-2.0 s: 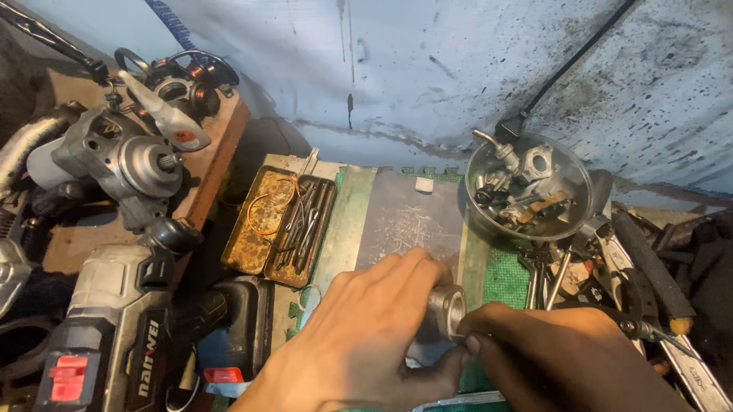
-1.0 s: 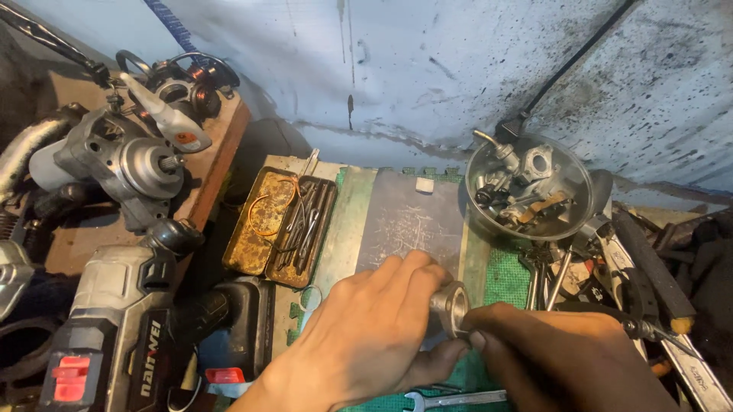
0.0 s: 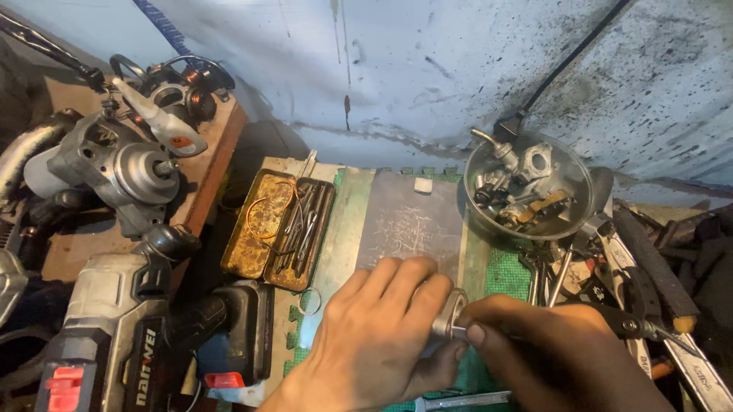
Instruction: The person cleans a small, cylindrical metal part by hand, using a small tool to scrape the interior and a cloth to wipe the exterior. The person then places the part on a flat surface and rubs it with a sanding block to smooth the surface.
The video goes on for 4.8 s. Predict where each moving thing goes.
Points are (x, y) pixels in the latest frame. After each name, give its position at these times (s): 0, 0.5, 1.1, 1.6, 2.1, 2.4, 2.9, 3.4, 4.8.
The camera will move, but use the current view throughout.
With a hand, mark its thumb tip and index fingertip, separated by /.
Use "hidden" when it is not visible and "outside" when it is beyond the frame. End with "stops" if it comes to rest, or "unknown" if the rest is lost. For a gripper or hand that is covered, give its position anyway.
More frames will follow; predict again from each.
curved metal intake pipe with flanges: (448, 316) (426, 314) (431, 304) (419, 293) (420, 293) (425, 303) (428, 300) (425, 300) (433, 343)
thin flat scraper blade: (462, 330) (460, 321) (457, 309) (454, 318) (452, 326) (450, 328) (454, 315) (456, 298) hidden
left hand: (449, 353)/(443, 282) (458, 340)/(445, 288) (438, 321)/(433, 262) (430, 317)/(417, 259) (430, 305)/(403, 266) (440, 308)/(404, 279) (431, 303)/(414, 282) (432, 303)/(414, 282) (448, 350)/(428, 284)
right hand: (480, 343)/(477, 322) (484, 320)/(473, 319) (472, 336)/(467, 305) (465, 356)/(452, 318) (460, 340)/(464, 325) (458, 336)/(461, 328) (463, 324)/(466, 311) (469, 307)/(472, 292) (469, 340)/(469, 309)

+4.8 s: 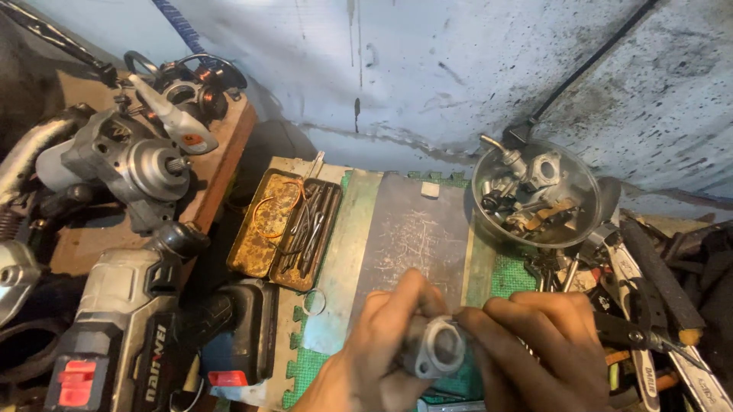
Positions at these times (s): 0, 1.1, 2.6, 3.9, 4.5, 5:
curved metal intake pipe with flanges: (435, 346) (436, 331) (429, 328) (427, 318) (421, 359) (421, 332)
thin flat scraper blade: hidden (465, 332) (456, 349) (467, 334) (455, 349) (471, 306)
left hand: (450, 354)/(431, 287) (421, 349)/(422, 310) (444, 353)/(423, 305) (463, 353)/(431, 292) (456, 375)/(446, 346) (445, 366)/(431, 297)
right hand: (471, 344)/(471, 313) (481, 351)/(472, 326) (486, 383)/(465, 358) (485, 346)/(483, 336) (472, 359)/(467, 349) (487, 318)/(488, 299)

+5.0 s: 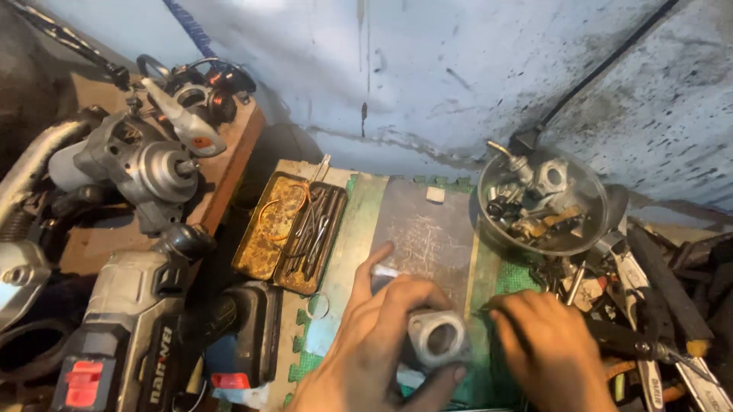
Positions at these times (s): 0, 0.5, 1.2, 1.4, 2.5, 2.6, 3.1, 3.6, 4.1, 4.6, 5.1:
curved metal intake pipe with flanges: (433, 334) (406, 331) (360, 314) (391, 311) (300, 315) (304, 320) (290, 309) (446, 306) (443, 325) (442, 328) (422, 314)
thin flat scraper blade: (483, 309) (480, 301) (524, 286) stops
small metal ring: (317, 306) (317, 306) (317, 306) (317, 306) hidden hidden (360, 315) (456, 307) (447, 326) (448, 331) (508, 330)
left hand: (456, 369)/(444, 300) (416, 309)/(408, 322) (343, 292)/(368, 283) (390, 315)/(394, 278) (309, 341)/(285, 263) (301, 331)/(298, 264) (284, 315)/(282, 245) (444, 310)/(439, 241) (438, 336)/(447, 254) (437, 354)/(454, 269) (419, 369)/(423, 251)
right hand: (498, 321)/(499, 302) (492, 313)/(494, 293) (555, 336)/(551, 314) (524, 372)/(526, 337) (361, 336)/(345, 309) (357, 336)/(344, 313) (357, 331)/(363, 305) (453, 331)/(487, 283) (472, 332)/(471, 301) (469, 341)/(462, 310) (524, 314)/(528, 300)

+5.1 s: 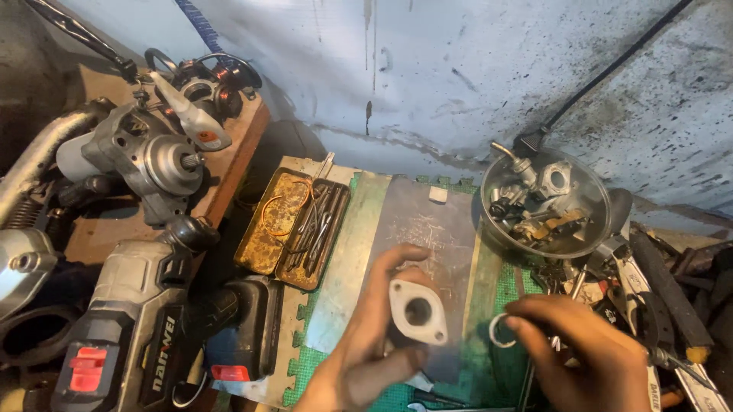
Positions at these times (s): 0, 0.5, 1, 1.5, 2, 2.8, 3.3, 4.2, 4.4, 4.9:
curved metal intake pipe with flanges: (418, 314) (441, 310) (456, 317) (478, 331) (461, 307) (450, 316) (439, 308) (447, 258) (453, 335) (451, 238)
small metal ring: (503, 331) (517, 272) stops
left hand: (414, 367)/(420, 252) (459, 329)/(443, 273) (469, 348)/(449, 263) (428, 335)/(414, 259) (455, 336)/(447, 265) (431, 285)/(424, 264) (436, 285)/(420, 263) (398, 349)/(415, 230) (401, 344)/(415, 232) (417, 337)/(421, 231)
right hand: (518, 316)/(523, 302) (451, 355)/(460, 307) (472, 351)/(472, 306) (466, 361)/(469, 316) (467, 316)/(454, 266) (490, 335)/(480, 293) (463, 327)/(452, 284) (461, 282)/(458, 255) (474, 360)/(470, 312) (453, 253)/(464, 222)

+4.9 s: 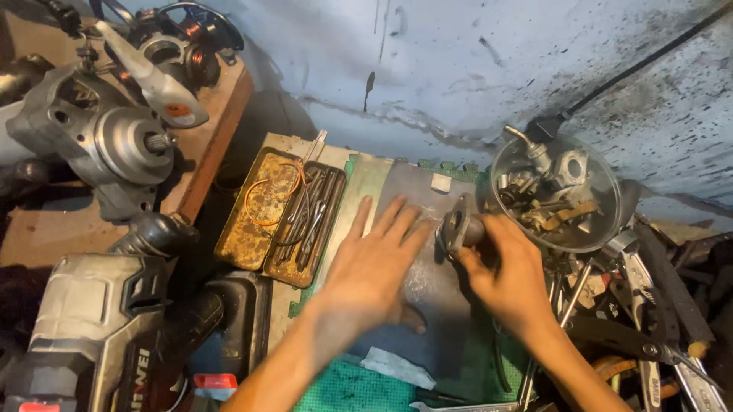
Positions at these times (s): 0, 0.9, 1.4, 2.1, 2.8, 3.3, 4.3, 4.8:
curved metal intake pipe with flanges: (460, 230) (461, 265) (458, 269) (479, 235) (470, 254) (453, 314) (473, 244) (459, 277)
left hand: (416, 338)/(423, 220) (417, 341)/(438, 209) (417, 341)/(440, 207) (421, 342)/(443, 208) (417, 342)/(438, 209) (420, 344)/(441, 212) (423, 343)/(435, 219) (419, 362)/(437, 220)
right hand: (462, 248)/(476, 213) (461, 295)/(474, 279) (465, 289)/(480, 264) (473, 260)/(496, 248) (469, 291)/(481, 266) (471, 315)/(475, 290) (470, 265)/(483, 246) (462, 306)/(472, 286)

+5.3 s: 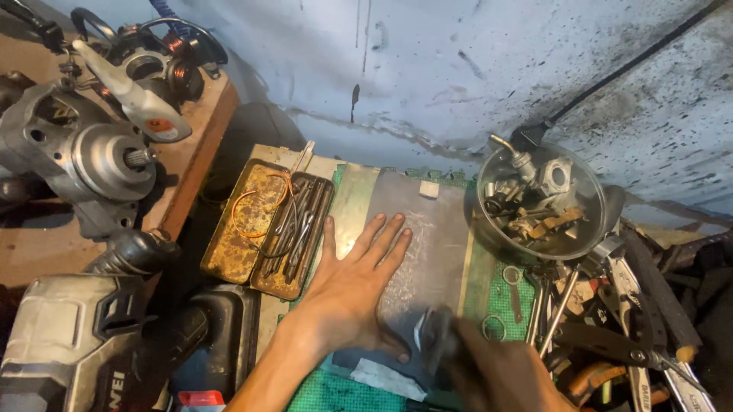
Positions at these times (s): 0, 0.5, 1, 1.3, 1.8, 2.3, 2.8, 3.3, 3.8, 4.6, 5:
curved metal intake pipe with flanges: (436, 339) (427, 357) (431, 352) (419, 260) (416, 297) (412, 311) (411, 323) (409, 344) (417, 334) (433, 254) (465, 258)
left hand: (398, 368)/(405, 227) (396, 370)/(403, 227) (401, 369)/(403, 229) (398, 370)/(398, 225) (396, 366)/(398, 224) (396, 367)/(400, 225) (384, 347)/(395, 225) (386, 275)/(395, 225) (387, 255)/(397, 222) (389, 270)/(401, 226) (389, 270)/(400, 225)
right hand: (454, 364)/(451, 326) (458, 361)/(447, 320) (454, 351)/(448, 315) (427, 281)/(432, 263) (434, 327)/(439, 285) (428, 333)/(434, 293) (433, 336)/(428, 301) (434, 365)/(423, 314) (417, 364)/(430, 317) (423, 276)/(446, 262) (455, 278)/(475, 255)

